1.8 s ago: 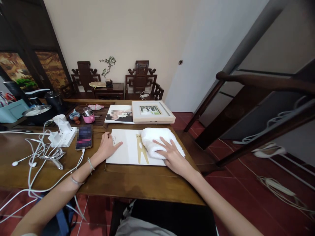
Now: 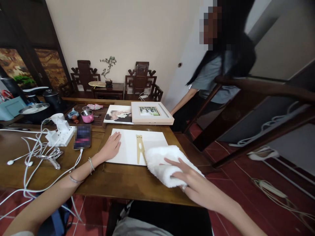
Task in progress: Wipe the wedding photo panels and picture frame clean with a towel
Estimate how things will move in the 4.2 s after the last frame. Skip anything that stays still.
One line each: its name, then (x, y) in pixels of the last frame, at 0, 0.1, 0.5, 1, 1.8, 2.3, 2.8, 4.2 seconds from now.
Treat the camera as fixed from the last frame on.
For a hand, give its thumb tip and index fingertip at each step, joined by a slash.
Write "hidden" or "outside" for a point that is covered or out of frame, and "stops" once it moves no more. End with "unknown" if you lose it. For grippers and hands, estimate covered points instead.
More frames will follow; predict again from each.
white towel: (170, 165) (167, 159) (158, 139) (160, 146) (162, 151) (161, 148) (152, 134) (137, 145)
right hand: (186, 184)/(168, 179) (183, 177)/(166, 172) (164, 152)/(155, 148) (165, 157)/(157, 153) (167, 163)/(161, 158) (164, 160)/(157, 157) (147, 142)/(141, 138) (140, 159)/(131, 153)

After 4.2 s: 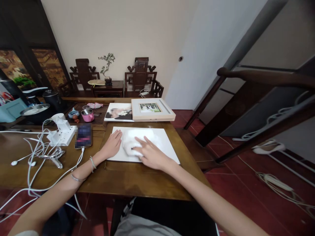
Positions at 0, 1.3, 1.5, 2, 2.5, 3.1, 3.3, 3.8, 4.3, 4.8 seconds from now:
white towel: (138, 142) (133, 128) (156, 130) (164, 144) (159, 136) (158, 134) (158, 131) (165, 151) (147, 137) (143, 140)
right hand: (141, 156)/(132, 151) (126, 127)/(125, 125) (151, 131)/(149, 127) (165, 153)/(161, 147) (160, 144)/(157, 138) (157, 142)/(154, 136) (155, 141)/(151, 138) (171, 170)/(163, 166) (145, 151)/(138, 148) (142, 151)/(136, 149)

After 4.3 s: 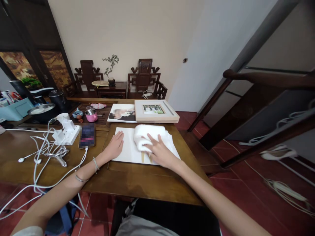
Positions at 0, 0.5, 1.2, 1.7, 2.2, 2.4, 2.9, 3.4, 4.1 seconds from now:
white towel: (151, 138) (146, 141) (146, 160) (139, 138) (142, 136) (134, 137) (143, 136) (134, 129) (169, 152)
left hand: (123, 141)/(125, 134) (123, 141)/(125, 134) (123, 141)/(125, 134) (123, 141)/(127, 134) (123, 141)/(125, 134) (117, 132)/(120, 129) (124, 140)/(126, 135) stops
right hand: (149, 152)/(141, 149) (145, 152)/(139, 149) (144, 178)/(134, 171) (133, 153)/(128, 147) (135, 147)/(132, 143) (128, 152)/(124, 148) (140, 144)/(137, 140) (133, 128)/(131, 127) (173, 161)/(168, 155)

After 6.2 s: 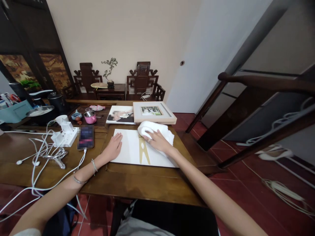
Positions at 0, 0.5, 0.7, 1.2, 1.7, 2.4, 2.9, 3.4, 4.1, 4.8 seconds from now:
white towel: (154, 132) (154, 158) (148, 137) (147, 160) (139, 145) (137, 136) (140, 138) (150, 141) (164, 146) (170, 159)
left hand: (122, 142)/(124, 136) (122, 142)/(124, 136) (122, 142)/(124, 136) (122, 142)/(124, 136) (122, 142)/(124, 136) (119, 135)/(121, 132) (124, 142)/(123, 135) stops
right hand: (145, 138)/(142, 135) (152, 174)/(144, 171) (141, 149)/(137, 145) (140, 177)/(135, 172) (132, 161)/(129, 156) (127, 149)/(126, 145) (138, 143)/(135, 141) unknown

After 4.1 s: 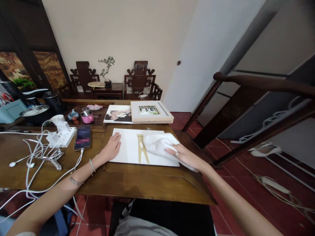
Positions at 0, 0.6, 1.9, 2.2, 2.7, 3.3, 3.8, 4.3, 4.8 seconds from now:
white towel: (162, 145) (168, 158) hidden (163, 144) (165, 149) (167, 166) (163, 146) (165, 136) (167, 156)
right hand: (166, 149)/(163, 151) (173, 168)/(167, 161) unknown

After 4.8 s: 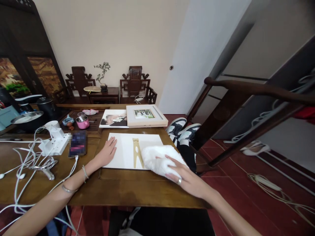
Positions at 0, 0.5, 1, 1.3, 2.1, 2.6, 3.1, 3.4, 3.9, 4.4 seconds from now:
white towel: (162, 161) (160, 149) (157, 146) (159, 161) (155, 142) (155, 149) (155, 149) (155, 149) (156, 150) (155, 145)
right hand: (166, 174)/(162, 170) (155, 160)/(152, 157) (154, 157)/(151, 155) (163, 177)/(160, 175) (152, 152)/(149, 148) (154, 162)/(151, 160) (154, 163)/(152, 162) (154, 163)/(151, 162) (155, 166)/(152, 166) (153, 155)/(150, 151)

